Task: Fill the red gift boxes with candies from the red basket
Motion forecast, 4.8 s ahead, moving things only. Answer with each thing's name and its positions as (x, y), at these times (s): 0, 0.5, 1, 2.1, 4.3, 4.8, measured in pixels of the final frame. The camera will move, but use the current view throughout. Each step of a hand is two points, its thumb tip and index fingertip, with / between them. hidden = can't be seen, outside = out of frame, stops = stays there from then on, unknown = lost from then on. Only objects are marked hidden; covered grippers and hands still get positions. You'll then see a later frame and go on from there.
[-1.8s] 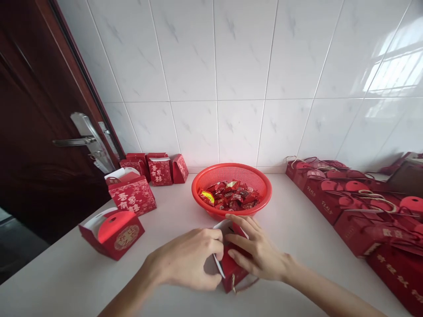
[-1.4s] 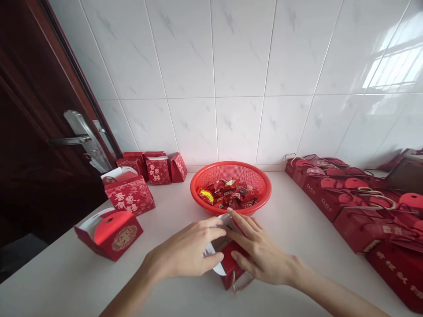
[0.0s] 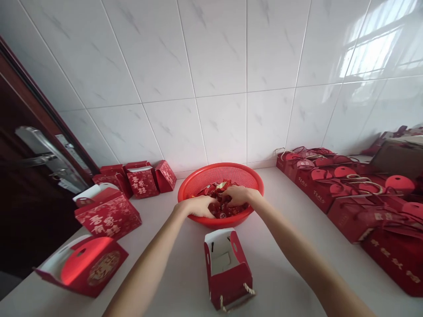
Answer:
left hand: (215, 220)/(219, 211) (221, 220)/(219, 216) (227, 198)/(221, 199) (220, 213)/(225, 213) (220, 189)/(223, 188) (221, 187)/(224, 189)
right hand: (230, 206)/(226, 206) (231, 204)/(228, 206) (225, 183)/(225, 187) (228, 193)/(225, 196) (223, 184)/(224, 187) (221, 193)/(222, 194)

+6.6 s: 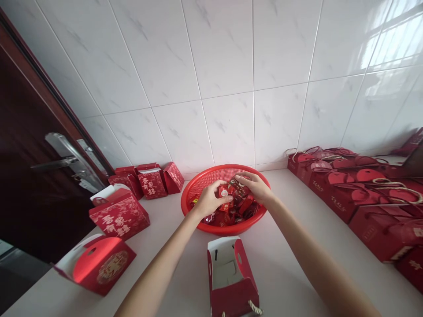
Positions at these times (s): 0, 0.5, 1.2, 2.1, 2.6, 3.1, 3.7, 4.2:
handful of red wrapped candies: (239, 188) (237, 191) (231, 187) (234, 219) (225, 228) (223, 251) (228, 256) (227, 261)
red candy packet with round label: (223, 194) (226, 197) (217, 200) (223, 243) (227, 273) hidden hidden hidden
left hand: (233, 198)/(229, 185) (236, 203)/(231, 181) (216, 204)/(212, 216) unknown
right hand: (234, 176)/(234, 177) (231, 185)/(231, 186) (220, 190)/(226, 183) (219, 240)/(218, 228) (207, 248)/(207, 236) (207, 247)/(210, 250) (223, 239)/(227, 255) (230, 266)/(221, 262)

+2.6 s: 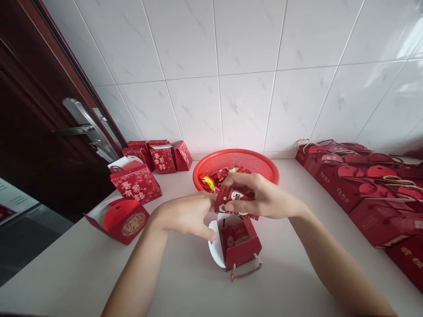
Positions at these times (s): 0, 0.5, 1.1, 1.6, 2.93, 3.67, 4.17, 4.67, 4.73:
handful of red wrapped candies: (235, 202) (230, 221) (233, 226) (232, 230) (233, 248) (232, 251) (233, 244) (234, 238) (234, 238)
left hand: (215, 236)/(226, 219) (213, 237)/(218, 217) (212, 240)/(227, 217) (213, 240)/(228, 216) (216, 244)/(236, 214) stops
right hand: (225, 211)/(224, 202) (221, 212)/(224, 215) (234, 210)/(236, 223) (238, 231)/(230, 228) (243, 250)/(249, 251) (235, 231)/(232, 233) (228, 230)/(226, 232) unknown

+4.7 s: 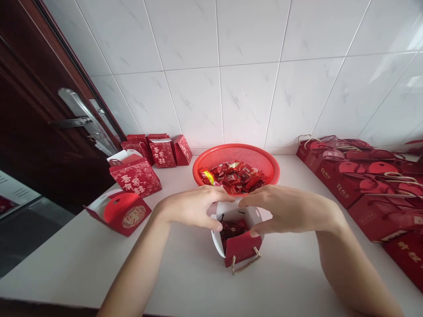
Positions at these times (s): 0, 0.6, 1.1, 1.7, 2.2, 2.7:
red gift box with rope handles: (239, 236) (238, 238) (238, 238) (242, 242) (256, 242) (285, 241)
left hand: (220, 229)/(238, 203) (236, 247)/(229, 235) (230, 229)/(234, 223) (235, 242)/(242, 224) (242, 257)/(259, 219) (277, 254)/(288, 215)
right hand: (252, 231)/(247, 219) (246, 228)/(246, 223) (250, 225)/(242, 226) (248, 231)/(253, 238) (255, 227)/(259, 234) (272, 250)/(270, 220)

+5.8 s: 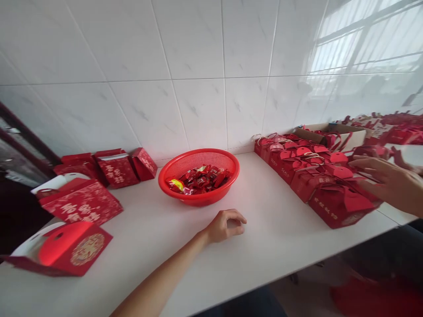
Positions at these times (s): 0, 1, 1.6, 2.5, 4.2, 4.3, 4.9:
red gift box with gold emblem: (63, 248) (83, 249) (189, 238) (202, 237) (205, 227) stops
left hand: (246, 232)/(246, 227) (59, 240)/(67, 236) (174, 254)/(197, 211) (193, 254)/(187, 209) (205, 180)/(203, 181) (205, 176)/(202, 180) (209, 179)/(212, 182)
right hand: (353, 176)/(342, 163) (223, 245)/(216, 255) (188, 238)/(201, 242) (220, 250)/(218, 214) (215, 182)/(210, 176) (216, 179)/(211, 177) (217, 172)/(213, 171)

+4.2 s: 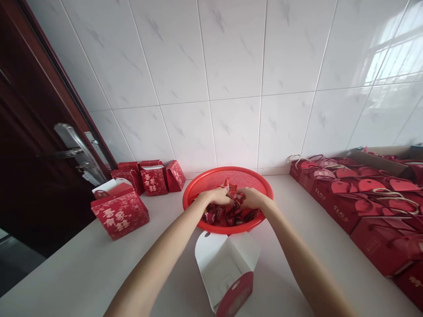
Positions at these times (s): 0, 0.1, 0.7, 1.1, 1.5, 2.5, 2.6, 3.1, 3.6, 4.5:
handful of red wrapped candies: (239, 199) (239, 198) (241, 194) (240, 191) (238, 186) (246, 184) (243, 185) (244, 184) (239, 183) (245, 185)
left hand: (231, 204)/(228, 204) (231, 198)/(228, 202) (235, 202)/(239, 207) (232, 199)/(233, 198) (232, 189)/(235, 181) (237, 192)/(237, 186) (236, 189)/(236, 183) (234, 188)/(235, 186) (234, 187)/(236, 175) (222, 195)/(227, 195)
right hand: (242, 209)/(237, 199) (243, 205)/(238, 201) (246, 197)/(241, 194) (246, 194)/(240, 188) (238, 187)/(241, 187) (244, 177)/(243, 179) (244, 178)/(242, 178) (242, 179)/(244, 180) (238, 183)/(238, 183) (242, 180)/(243, 180)

